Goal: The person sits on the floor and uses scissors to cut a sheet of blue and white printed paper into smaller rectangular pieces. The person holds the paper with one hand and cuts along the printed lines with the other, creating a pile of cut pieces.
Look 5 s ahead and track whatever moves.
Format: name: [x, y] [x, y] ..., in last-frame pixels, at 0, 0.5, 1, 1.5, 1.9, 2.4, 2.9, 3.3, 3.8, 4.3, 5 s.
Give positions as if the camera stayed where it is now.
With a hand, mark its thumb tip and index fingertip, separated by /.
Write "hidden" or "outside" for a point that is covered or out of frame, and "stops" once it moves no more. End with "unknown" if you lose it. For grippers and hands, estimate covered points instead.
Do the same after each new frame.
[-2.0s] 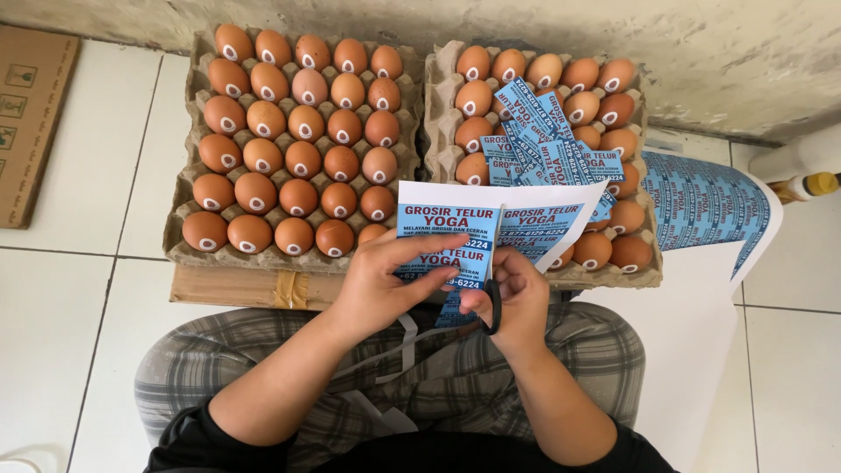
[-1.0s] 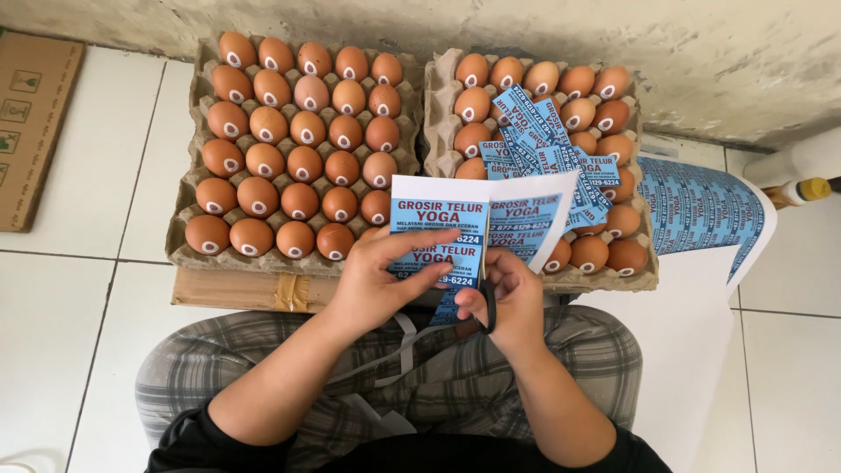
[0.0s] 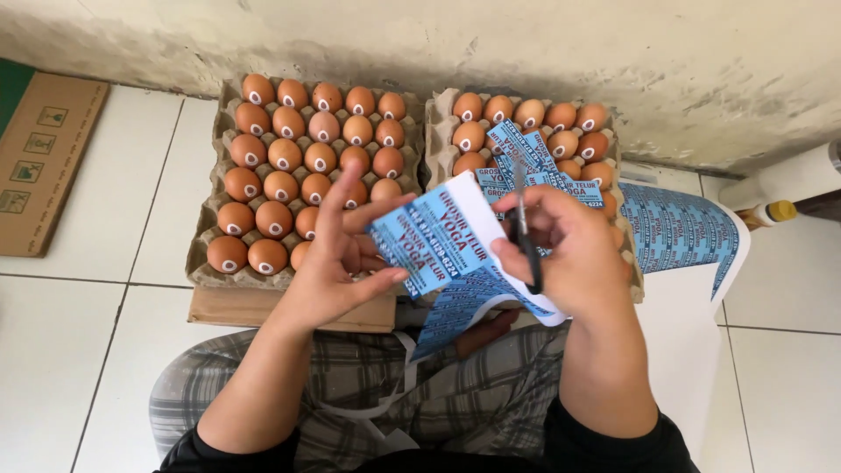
black-handled scissors: [522, 226] [756, 152] [658, 195] [691, 213] [608, 197] [524, 227] [517, 245] [515, 254] [467, 341] [460, 320] [463, 315]
blue and white printed label strip: [467, 263] [584, 259] [523, 252] [499, 238] [461, 225] [410, 230] [404, 230] [409, 232] [401, 224] [384, 210] [383, 213]
left hand: [401, 277]/[351, 161] [374, 297]/[398, 227] [508, 372]/[493, 281] [434, 272]/[461, 244] [492, 342]/[479, 312] [427, 269]/[357, 221] [430, 254]/[429, 221] [437, 265]/[431, 227] [445, 259]/[438, 233] [430, 247]/[418, 222] [443, 253]/[432, 226]
right hand: [489, 248]/[500, 205] [652, 170]/[645, 134] [615, 193]/[630, 161] [613, 207]/[659, 175] [553, 192]/[587, 168] [486, 250]/[504, 211] [479, 277]/[497, 231] [488, 271]/[500, 234] [454, 394]/[444, 334] [438, 345]/[446, 309] [444, 331]/[439, 300]

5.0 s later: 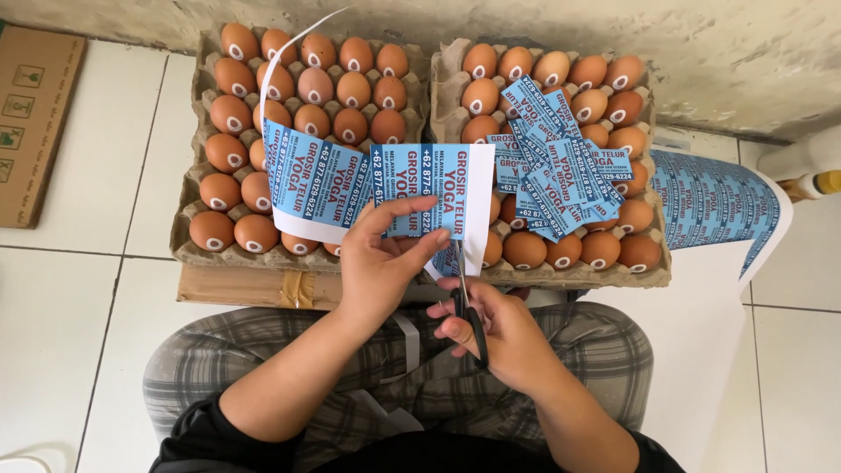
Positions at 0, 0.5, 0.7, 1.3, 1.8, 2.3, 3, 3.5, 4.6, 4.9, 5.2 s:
blue and white printed label strip: [374, 188] [379, 191] [378, 193] [379, 197] [378, 198] [380, 202] stops
left hand: [443, 235]/[431, 202] [448, 247]/[434, 211] [447, 250]/[435, 216] [446, 256]/[434, 221] [449, 256]/[439, 222] [449, 257]/[441, 226] [450, 258]/[443, 226] [449, 260]/[442, 229] stops
right hand: [443, 321]/[440, 284] [446, 318]/[447, 276] [447, 322]/[448, 276] [447, 323]/[450, 275] [444, 328]/[450, 279] [440, 327]/[449, 280] [442, 327]/[449, 283] [443, 330]/[448, 283] [445, 341]/[448, 284] stops

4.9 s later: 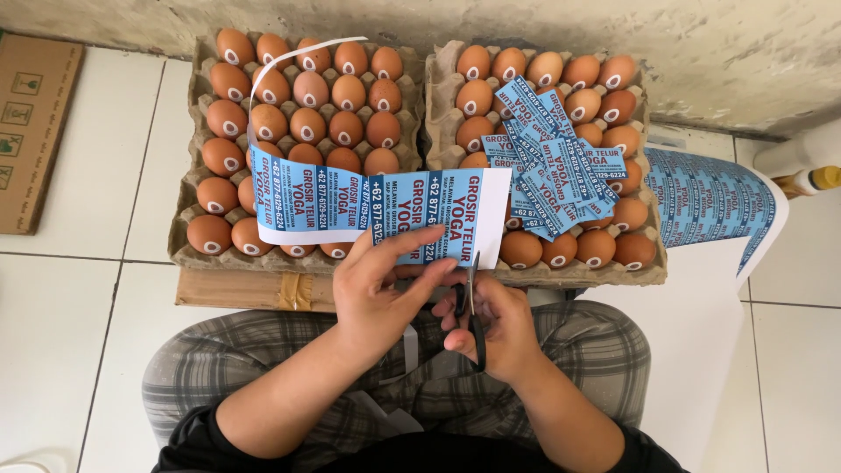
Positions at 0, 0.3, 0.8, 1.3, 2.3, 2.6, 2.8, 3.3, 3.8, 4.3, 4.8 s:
right hand: [444, 339]/[445, 283] [444, 339]/[445, 283] [445, 340]/[446, 283] [443, 339]/[446, 285] [441, 324]/[447, 281] [440, 323]/[447, 282] [442, 323]/[447, 285] stops

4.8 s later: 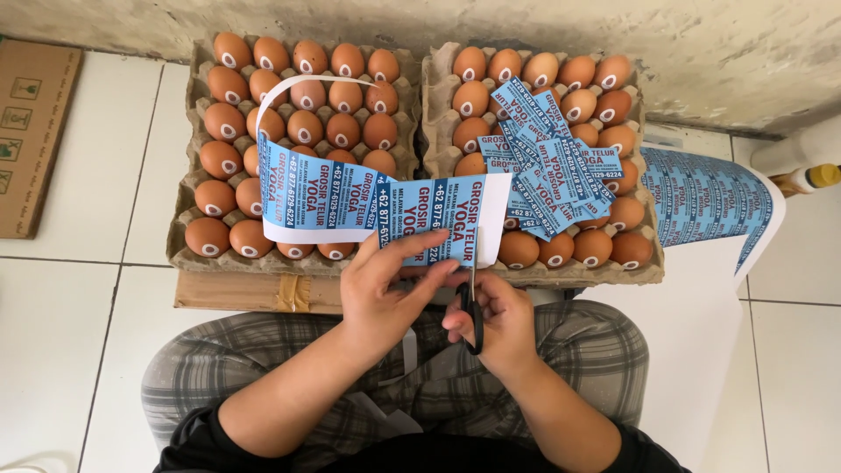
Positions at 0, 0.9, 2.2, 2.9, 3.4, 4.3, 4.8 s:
black-handled scissors: [472, 290] [476, 292] [486, 281] [518, 256] [522, 259] [527, 269] [524, 267]
blue and white printed label strip: [376, 206] [376, 212] [380, 218] [407, 188] [413, 189] [422, 196] [421, 196]
left hand: [449, 264]/[439, 233] [452, 269]/[447, 239] [462, 254]/[451, 224] [490, 226]/[485, 196] [500, 225]/[494, 197] [504, 249]/[501, 218] [502, 247]/[501, 218]
right hand: [439, 316]/[448, 286] [446, 317]/[453, 286] [461, 296]/[462, 277] [503, 256]/[487, 248] [507, 270]/[491, 252] [502, 288]/[497, 265] [495, 284]/[496, 265]

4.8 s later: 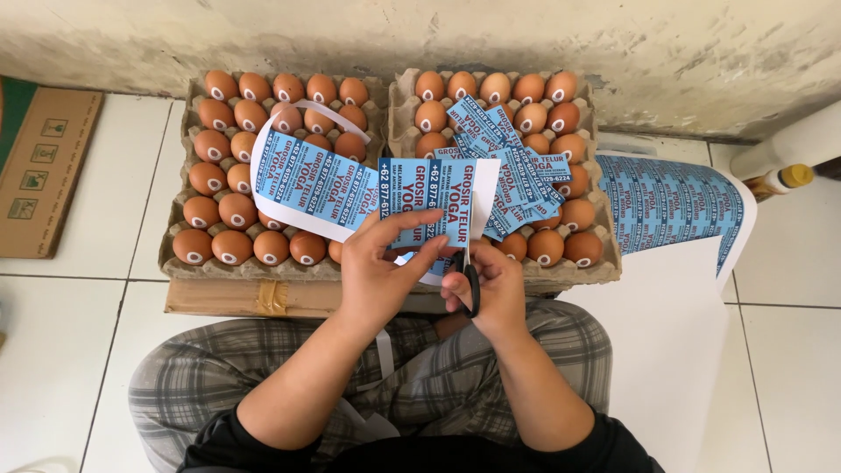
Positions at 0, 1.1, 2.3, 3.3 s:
black-handled scissors: [467, 261] [473, 263] [478, 265] [579, 234]
blue and white printed label strip: [363, 197] [368, 205] [368, 208] [397, 245]
left hand: [440, 242]/[434, 214] [447, 249]/[442, 222] [448, 257]/[448, 228] [360, 244]/[367, 226]
right hand: [438, 277]/[444, 261] [448, 277]/[451, 264] [448, 271]/[455, 262] [541, 222]/[559, 211]

